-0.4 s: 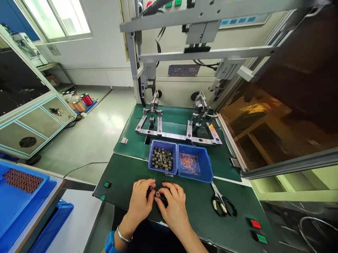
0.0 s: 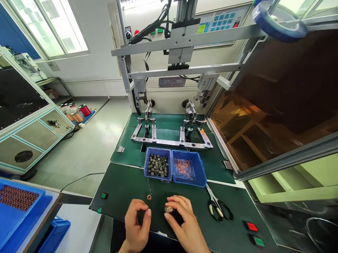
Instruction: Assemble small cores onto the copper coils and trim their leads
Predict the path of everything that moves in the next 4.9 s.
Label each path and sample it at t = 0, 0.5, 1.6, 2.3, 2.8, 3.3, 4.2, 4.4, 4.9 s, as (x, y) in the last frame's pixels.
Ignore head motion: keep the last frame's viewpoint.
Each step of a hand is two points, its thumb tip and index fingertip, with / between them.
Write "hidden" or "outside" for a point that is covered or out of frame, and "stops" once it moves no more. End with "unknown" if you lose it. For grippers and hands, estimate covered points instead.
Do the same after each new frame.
copper coil with wire leads: (168, 209) (167, 220) (151, 206) (172, 216) (173, 220) (173, 221) (179, 222) (179, 224) (182, 228)
small grey cylindrical core: (171, 209) (174, 220) (169, 176) hidden hidden hidden hidden hidden hidden
left hand: (147, 210)/(146, 208) (169, 222)/(169, 213) (152, 208)/(152, 201) (171, 214)/(165, 211) (171, 214)/(169, 214) (177, 228)/(171, 216) (182, 225)/(189, 219) (187, 230)/(187, 234) (183, 226)/(194, 230)
right hand: (167, 213)/(167, 207) (171, 227)/(169, 214) (172, 180)/(171, 178) (183, 210)/(183, 212) (180, 220)/(177, 217) (183, 217)/(179, 221) (186, 220)/(183, 221) (187, 222)/(185, 226) (190, 224)/(188, 225)

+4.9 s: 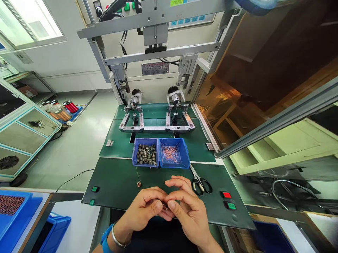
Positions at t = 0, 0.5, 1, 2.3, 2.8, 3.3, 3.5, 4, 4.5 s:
copper coil with wire leads: (165, 206) (159, 191) (155, 179) (170, 156) (174, 156) (175, 157) (169, 162) (121, 171) (121, 173)
scissors with black and cream handles: (198, 181) (198, 181) (197, 178) (196, 166) (197, 166) (196, 168) (200, 171) (196, 171) (200, 181)
left hand: (162, 204)/(172, 206) (169, 204)/(170, 211) (159, 181)/(161, 184) (182, 157)/(177, 158) (182, 157)/(177, 159) (182, 159)/(177, 160) (173, 161)/(168, 165) (122, 171)/(124, 171) (135, 188)/(139, 181)
right hand: (170, 201)/(167, 202) (171, 199)/(168, 197) (201, 183)/(202, 178) (196, 171)/(187, 162) (198, 170)/(189, 165) (196, 171)/(189, 167) (199, 174)/(192, 168) (193, 182)/(190, 175) (137, 195)/(136, 190)

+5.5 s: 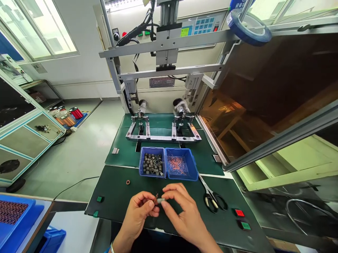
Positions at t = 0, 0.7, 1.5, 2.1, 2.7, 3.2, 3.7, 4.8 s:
copper coil with wire leads: (155, 202) (158, 205) (162, 210) (164, 209) (168, 209) (168, 207) (168, 205) (169, 177)
scissors with black and cream handles: (211, 195) (211, 195) (211, 195) (211, 195) (211, 195) (211, 195) (211, 195) (219, 201)
left hand: (153, 201)/(154, 200) (157, 201)/(152, 200) (159, 204)/(156, 204) (168, 219)/(162, 198) (170, 213)/(172, 215) (173, 213)/(170, 219) (171, 207)/(172, 212) (171, 172)/(170, 175)
right hand: (166, 199)/(166, 199) (158, 203)/(154, 199) (165, 207)/(163, 209) (168, 204)/(166, 208) (173, 206)/(171, 211) (171, 203)/(169, 207) (174, 201)/(172, 199) (221, 205)/(207, 193)

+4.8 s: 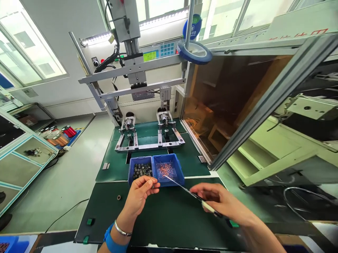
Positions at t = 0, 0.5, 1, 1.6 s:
copper coil with wire leads: (153, 186) (162, 181) (165, 180) (117, 199)
scissors with black and cream handles: (201, 201) (183, 189) (184, 188) (200, 193)
left hand: (153, 180)/(154, 183) (165, 180)/(163, 184) (169, 179)/(166, 182) (115, 201)/(117, 201)
right hand: (202, 205)/(191, 195) (185, 191)/(178, 186) (185, 189)/(180, 186) (200, 199)/(204, 194)

